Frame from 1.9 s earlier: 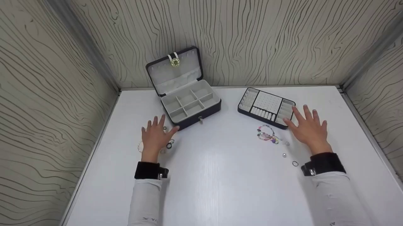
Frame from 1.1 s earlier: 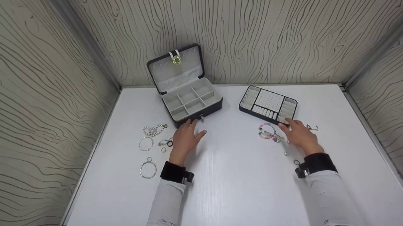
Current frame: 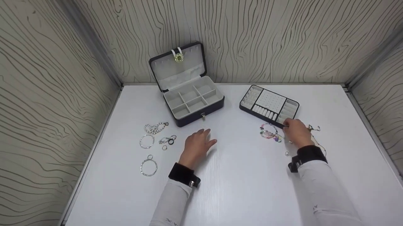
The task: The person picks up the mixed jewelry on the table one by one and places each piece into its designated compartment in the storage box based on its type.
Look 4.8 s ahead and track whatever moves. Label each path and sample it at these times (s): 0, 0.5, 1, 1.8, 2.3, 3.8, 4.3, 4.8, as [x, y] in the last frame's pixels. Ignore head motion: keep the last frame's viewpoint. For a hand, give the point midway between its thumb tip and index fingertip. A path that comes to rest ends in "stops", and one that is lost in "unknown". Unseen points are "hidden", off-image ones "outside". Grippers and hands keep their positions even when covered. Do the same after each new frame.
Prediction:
navy jewelry tray with grey compartments: [269, 105] [266, 108] [257, 119] [230, 139] stops
pearl stud earring: [287, 153] [287, 153] [287, 153] [287, 153] [287, 153] hidden hidden [275, 141]
left hand: [218, 140] [217, 144] [217, 142] [209, 145] stops
right hand: [288, 131] [286, 134] [285, 142] [260, 161] [260, 165] [288, 157] [288, 156] [279, 146]

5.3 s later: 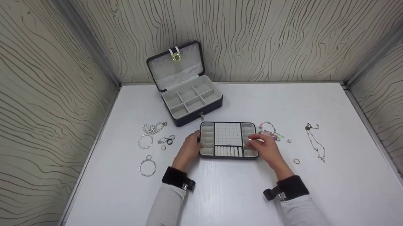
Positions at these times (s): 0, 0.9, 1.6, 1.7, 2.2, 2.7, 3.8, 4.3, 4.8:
pearl stud earring: [250, 139] [235, 139] stops
pearl stud earring: [288, 141] [288, 141] [288, 141] [288, 141] [288, 141] [288, 141] hidden [277, 136] [256, 138]
right hand: [254, 144] [240, 145] [238, 147] [237, 146] [263, 147] [292, 144] [292, 147] [281, 142] [260, 143]

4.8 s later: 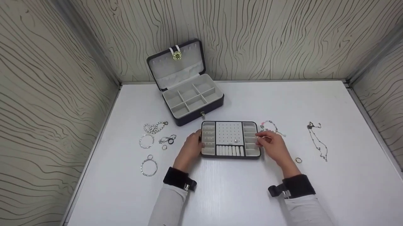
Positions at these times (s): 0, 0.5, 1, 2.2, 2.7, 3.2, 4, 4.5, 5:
pearl stud earring: [258, 137] [247, 137] [242, 138] [239, 140] stops
right hand: [262, 142] [252, 142] [247, 143] [244, 146] [246, 145] [262, 146] [302, 164] stops

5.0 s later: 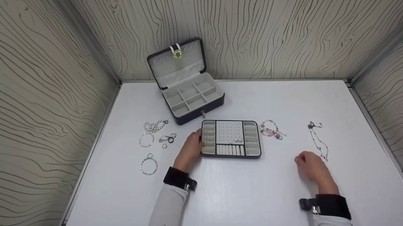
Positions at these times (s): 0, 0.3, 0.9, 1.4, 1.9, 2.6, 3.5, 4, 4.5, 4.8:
thin dark metal ring: hidden hidden [290, 153] [267, 146] [248, 145] [239, 148] [237, 149] stops
right hand: [302, 166] [303, 163] [293, 160] [273, 150] [255, 150] [244, 153] [241, 155] [241, 156] [246, 153] [257, 148]

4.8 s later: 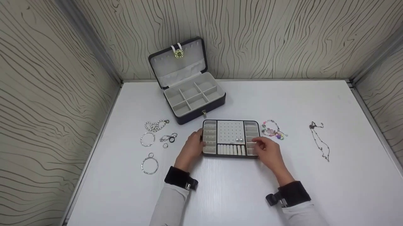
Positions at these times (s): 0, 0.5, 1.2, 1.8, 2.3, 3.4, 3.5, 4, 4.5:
thick black ring: [172, 139] [172, 139] [172, 139] [172, 139] [172, 139] [172, 138] [172, 137] [177, 136] [198, 138]
left hand: [209, 140] [209, 140] [209, 140] [189, 142] [177, 147] [178, 145] [177, 144] [184, 142] [205, 144]
right hand: [258, 148] [267, 141] stops

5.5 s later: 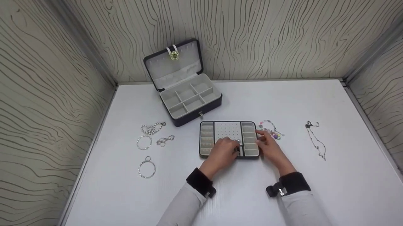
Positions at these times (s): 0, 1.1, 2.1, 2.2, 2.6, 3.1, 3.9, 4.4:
left hand: [244, 156] [243, 157] [243, 158] [241, 157] [218, 152] [172, 153] [168, 151] [166, 153]

